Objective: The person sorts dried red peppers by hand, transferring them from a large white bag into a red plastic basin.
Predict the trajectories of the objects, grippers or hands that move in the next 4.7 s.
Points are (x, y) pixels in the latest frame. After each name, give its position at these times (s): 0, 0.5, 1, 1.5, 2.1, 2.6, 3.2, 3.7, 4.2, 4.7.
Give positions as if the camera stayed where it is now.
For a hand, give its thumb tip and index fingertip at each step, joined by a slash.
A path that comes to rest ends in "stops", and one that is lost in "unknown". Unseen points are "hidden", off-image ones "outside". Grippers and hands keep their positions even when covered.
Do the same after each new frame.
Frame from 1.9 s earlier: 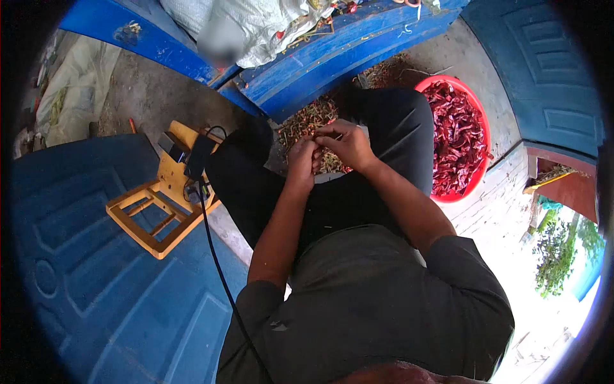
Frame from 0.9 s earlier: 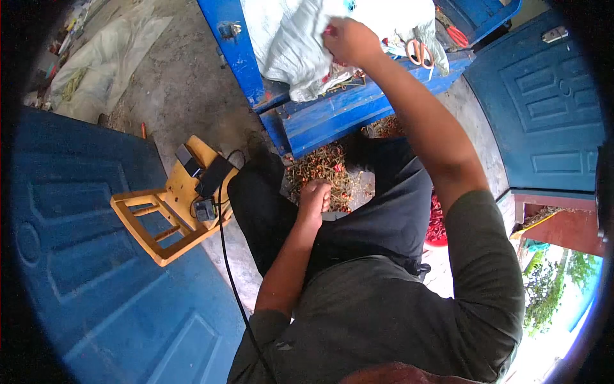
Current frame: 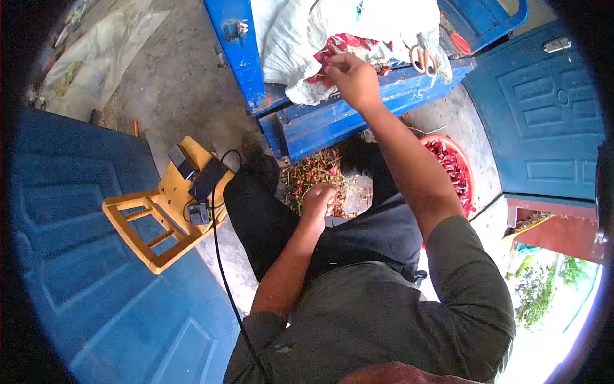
dried red pepper: (326, 69) (355, 95) (391, 75) (442, 147) hidden hidden hidden hidden hidden hidden
dried red pepper: hidden hidden hidden hidden (354, 83) (343, 203) (326, 198) (323, 202) (328, 200) (336, 199)
left hand: (334, 191)/(336, 191) (348, 193)/(350, 193) (341, 189)/(343, 188) (344, 192)/(345, 192) (331, 193)/(330, 192) (337, 192)/(339, 194) (315, 186)/(325, 186) (319, 193)/(325, 195) (324, 193)/(328, 194) (334, 193)/(336, 194)
right hand: (330, 68)/(337, 61) (380, 95)/(379, 97) (399, 74)/(392, 73) (439, 147)/(445, 143) (353, 71)/(358, 64) (357, 200)/(348, 191) (337, 206)/(337, 194) (333, 198)/(331, 196) (340, 188)/(337, 185) (343, 185)/(338, 187)

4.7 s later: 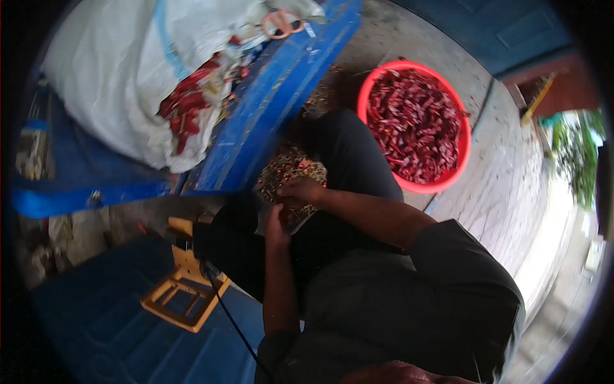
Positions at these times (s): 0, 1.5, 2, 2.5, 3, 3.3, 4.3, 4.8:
dried red pepper: (284, 209) (272, 206) (276, 193) hidden hidden hidden hidden hidden
dried red pepper: hidden hidden hidden hidden (176, 120) (178, 116) (275, 215) (275, 212)
left hand: (279, 205)/(284, 204) (271, 210)/(274, 207) (277, 205)/(279, 204) (279, 206)/(281, 202) (270, 214)/(271, 209) (269, 212)/(270, 208) (268, 207)/(275, 205) (267, 208)/(275, 205)
right hand: (280, 196)/(280, 197) (295, 157)/(295, 159) (281, 185)/(278, 178) (288, 123)/(287, 106) (172, 119)/(171, 105) (178, 110)/(175, 100) (273, 223)/(273, 212) (277, 216)/(278, 206)

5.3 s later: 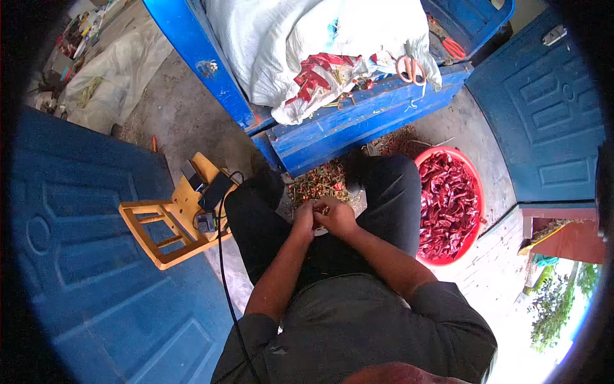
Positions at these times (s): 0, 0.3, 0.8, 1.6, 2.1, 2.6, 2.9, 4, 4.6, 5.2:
dried red pepper: (318, 210) (323, 205) (322, 200) (328, 192) (340, 192) (342, 186) (322, 196) hidden hidden hidden
dried red pepper: hidden hidden hidden hidden hidden hidden hidden hidden (310, 82) (383, 114)
left hand: (310, 201)/(318, 201) (319, 201)/(325, 202) (321, 196)/(327, 196) (324, 190)/(329, 192) (334, 190)/(339, 193) (335, 188)/(342, 188) (319, 195)/(324, 196) (331, 203)/(335, 202) (317, 204)/(320, 201) (322, 203)/(326, 202)
right hand: (316, 213)/(319, 205) (322, 207)/(329, 200) (329, 198)/(329, 195) (333, 185)/(332, 184) (348, 177)/(342, 181) (349, 175)/(345, 177) (355, 179)/(352, 174) (404, 145)/(408, 135) (317, 97)/(319, 96) (394, 114)/(388, 109)

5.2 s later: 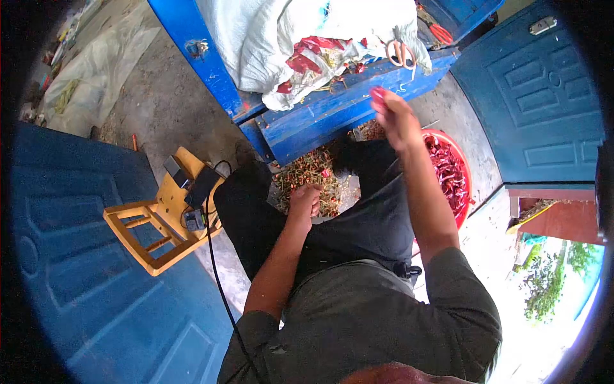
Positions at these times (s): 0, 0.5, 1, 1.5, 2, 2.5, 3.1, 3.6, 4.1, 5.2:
dried red pepper: (377, 97) (451, 148) (437, 143) (319, 183) (318, 188) (322, 193) (321, 190) (319, 188) (322, 187) (317, 191)
right hand: (389, 97)/(382, 92) (457, 154)/(456, 143) (445, 146)/(440, 127) (327, 181)/(323, 174) (326, 192)/(326, 181) (330, 197)/(326, 190) (327, 198)/(329, 190) (324, 195)/(326, 187) (326, 194)/(333, 189) (321, 193)/(322, 187)

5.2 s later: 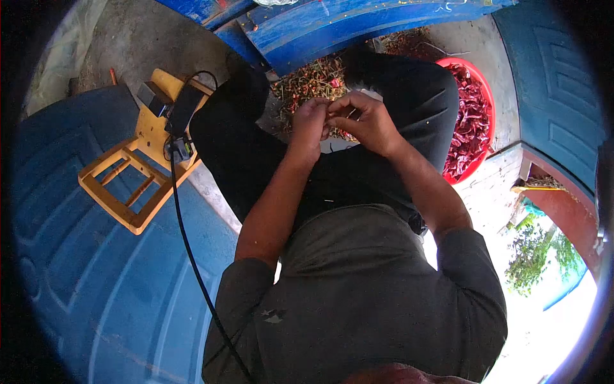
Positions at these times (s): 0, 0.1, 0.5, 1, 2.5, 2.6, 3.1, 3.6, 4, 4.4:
right hand: (333, 122)/(334, 113) (333, 121)/(332, 113) (335, 119)/(335, 116) (338, 105)/(340, 102) (470, 93)/(468, 89) (424, 75)/(426, 70) outside outside outside outside

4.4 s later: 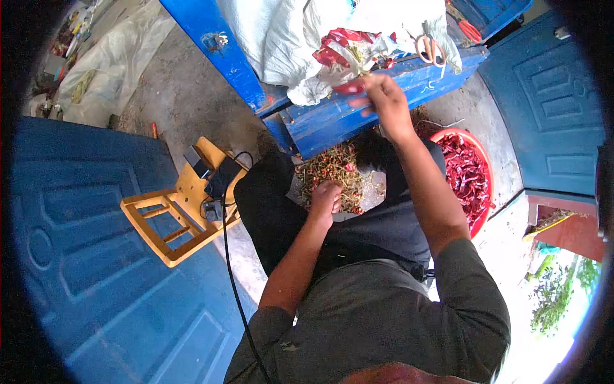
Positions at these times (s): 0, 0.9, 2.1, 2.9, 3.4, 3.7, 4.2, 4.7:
dried red pepper: (348, 88) (336, 211) (334, 219) (342, 199) (336, 194) (338, 186) (351, 175) (342, 181)
left hand: (339, 188)/(339, 188) (337, 191)/(341, 190) (330, 195)/(337, 195) (335, 187)/(345, 191) (331, 186)/(338, 189) (335, 182)/(340, 186) (344, 175)/(352, 174) (334, 177)/(342, 178)
right hand: (368, 83)/(362, 83) (342, 218)/(340, 212) (345, 226)/(342, 222) (350, 196)/(352, 191) (343, 186)/(341, 184) (345, 176)/(347, 176) (360, 160)/(357, 167) (362, 171)/(364, 158)

